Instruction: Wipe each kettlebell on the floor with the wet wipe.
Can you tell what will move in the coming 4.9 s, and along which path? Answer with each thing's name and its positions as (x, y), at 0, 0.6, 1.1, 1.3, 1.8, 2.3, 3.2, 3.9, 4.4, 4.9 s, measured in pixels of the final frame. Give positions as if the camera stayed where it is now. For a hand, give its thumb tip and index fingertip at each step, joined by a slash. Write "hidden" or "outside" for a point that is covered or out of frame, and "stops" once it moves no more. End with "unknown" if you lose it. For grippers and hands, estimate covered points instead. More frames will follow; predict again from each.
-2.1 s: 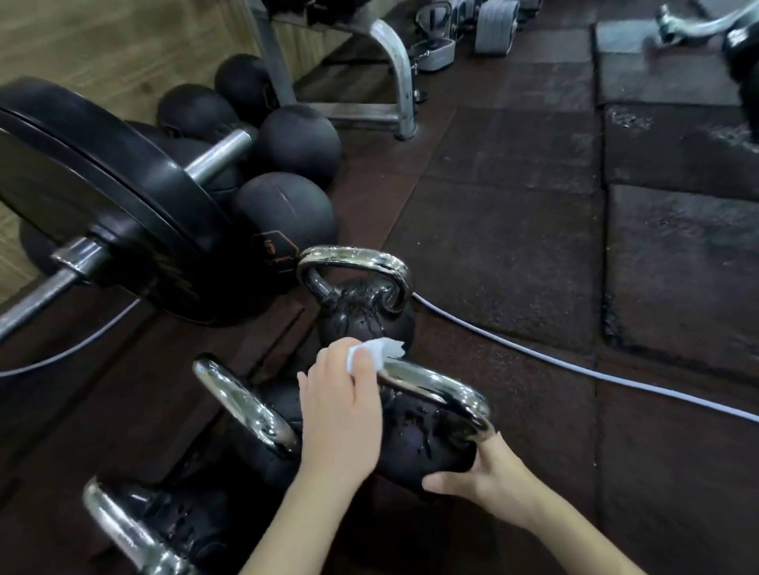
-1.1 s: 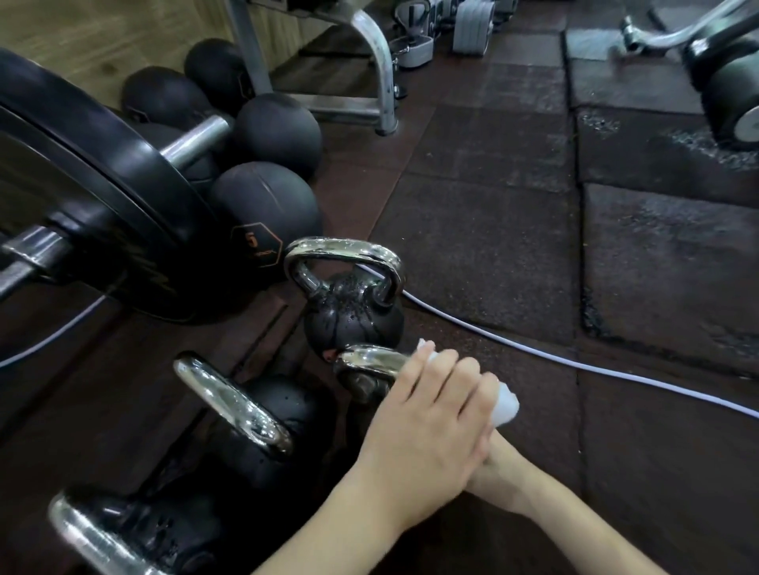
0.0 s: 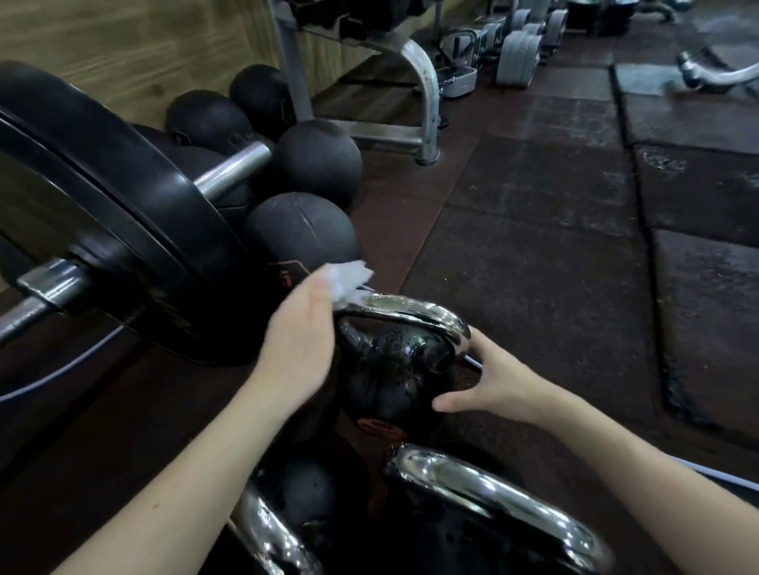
white wet wipe: (347, 280) (413, 314) (477, 333) (405, 298) (462, 335) (382, 298) (378, 308) (467, 335) (377, 295) (395, 308)
left hand: (328, 281)/(363, 275) (407, 307)/(390, 308) (460, 330)/(437, 319) (398, 289)/(399, 310) (429, 334)/(434, 309) (376, 299)/(376, 311) (370, 300)/(366, 307) (455, 325)/(435, 311) (368, 281)/(364, 310) (388, 298)/(374, 305)
right hand: (434, 408)/(442, 342) (407, 412)/(408, 343) (412, 408)/(414, 344) (406, 409)/(411, 340) (409, 406)/(411, 338) (407, 409)/(410, 338) (408, 410)/(407, 340) stops

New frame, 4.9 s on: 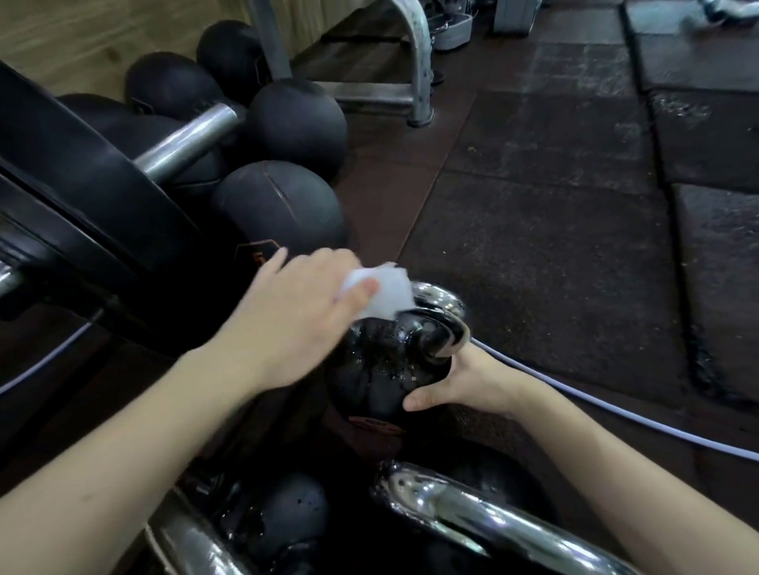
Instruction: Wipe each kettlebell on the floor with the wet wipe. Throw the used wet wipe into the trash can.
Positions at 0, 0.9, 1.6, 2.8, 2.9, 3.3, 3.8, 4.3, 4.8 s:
white wet wipe: (381, 292) (343, 286) (328, 291) hidden hidden hidden hidden hidden hidden
left hand: (371, 280)/(357, 289) (332, 272)/(337, 293) (302, 300)/(304, 270) unknown

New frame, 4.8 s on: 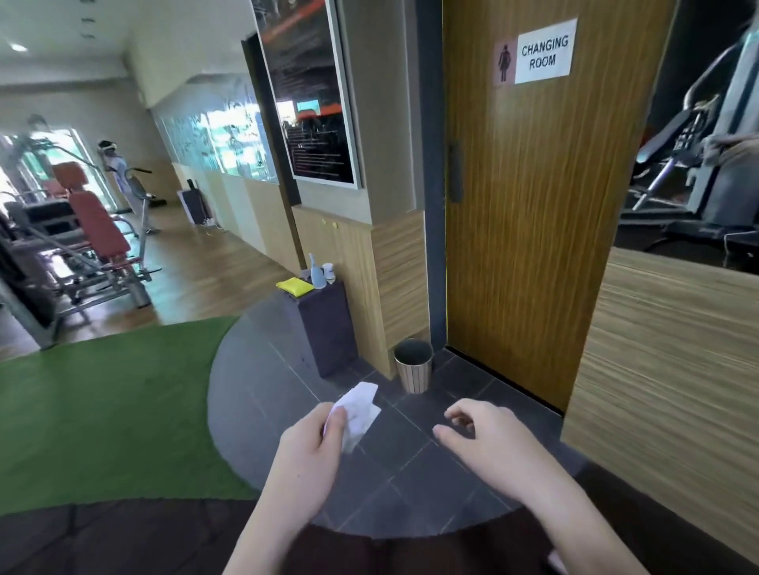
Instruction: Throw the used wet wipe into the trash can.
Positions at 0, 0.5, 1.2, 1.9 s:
white wet wipe: (357, 413) (327, 270) (353, 228) (391, 230)
left hand: (337, 407)/(321, 442) (319, 267)/(310, 279) (348, 227)/(339, 229) (390, 230)/(385, 230)
right hand: (432, 425)/(439, 414) (371, 288)/(377, 289) (377, 244)/(384, 248) (406, 231)/(415, 237)

